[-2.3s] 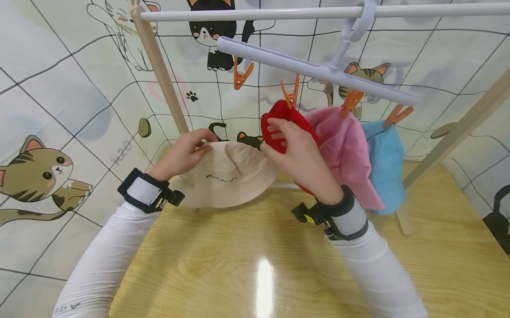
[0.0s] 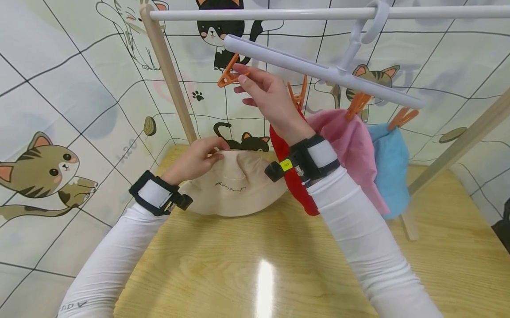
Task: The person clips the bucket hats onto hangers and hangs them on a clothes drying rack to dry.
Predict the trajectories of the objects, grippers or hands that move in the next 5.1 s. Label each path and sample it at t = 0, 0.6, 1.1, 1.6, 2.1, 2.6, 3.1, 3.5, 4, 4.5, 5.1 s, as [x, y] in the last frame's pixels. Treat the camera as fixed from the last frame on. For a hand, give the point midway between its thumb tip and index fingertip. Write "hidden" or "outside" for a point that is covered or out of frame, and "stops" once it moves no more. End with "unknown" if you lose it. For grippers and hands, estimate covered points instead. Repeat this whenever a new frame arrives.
beige bucket hat: [233, 183] [235, 184] [235, 184] [236, 184] [235, 184] [236, 172] [234, 155] [236, 151] [241, 151] [243, 153] [241, 149]
white hanger with orange clips: [333, 75] [335, 76] [334, 76] [334, 76] [336, 76] [341, 78] [345, 78] [348, 79] [349, 79] [350, 80] [353, 80]
left hand: [229, 153] [230, 154] [230, 155] [230, 155] [231, 153] [228, 139] [225, 116] [229, 111] [237, 110] [238, 108] [237, 104]
right hand: [240, 73] [241, 70] [242, 69] [241, 71] [244, 76] [244, 83] [246, 86] [249, 86] stops

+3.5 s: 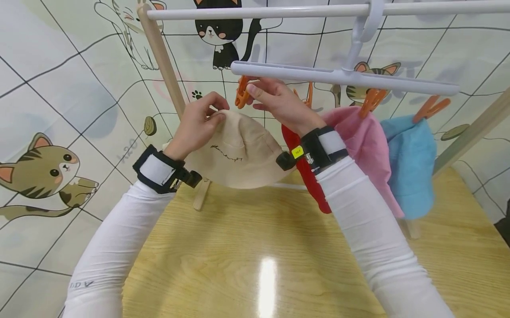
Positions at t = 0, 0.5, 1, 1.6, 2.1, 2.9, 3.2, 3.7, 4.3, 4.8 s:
beige bucket hat: [235, 150] [240, 151] [242, 152] [240, 149] [241, 147] [232, 140] [228, 140] [221, 139] [228, 143] [224, 144]
white hanger with orange clips: [347, 77] [348, 77] [349, 78] [352, 78] [352, 78] [303, 75] stops
left hand: [227, 111] [236, 109] [237, 107] [236, 104] [235, 101] [222, 100] [213, 101] [206, 103] [217, 117] [210, 125]
right hand: [248, 85] [249, 85] [249, 85] [251, 86] [252, 83] [260, 105] [263, 118] [269, 139] [295, 179] [328, 210]

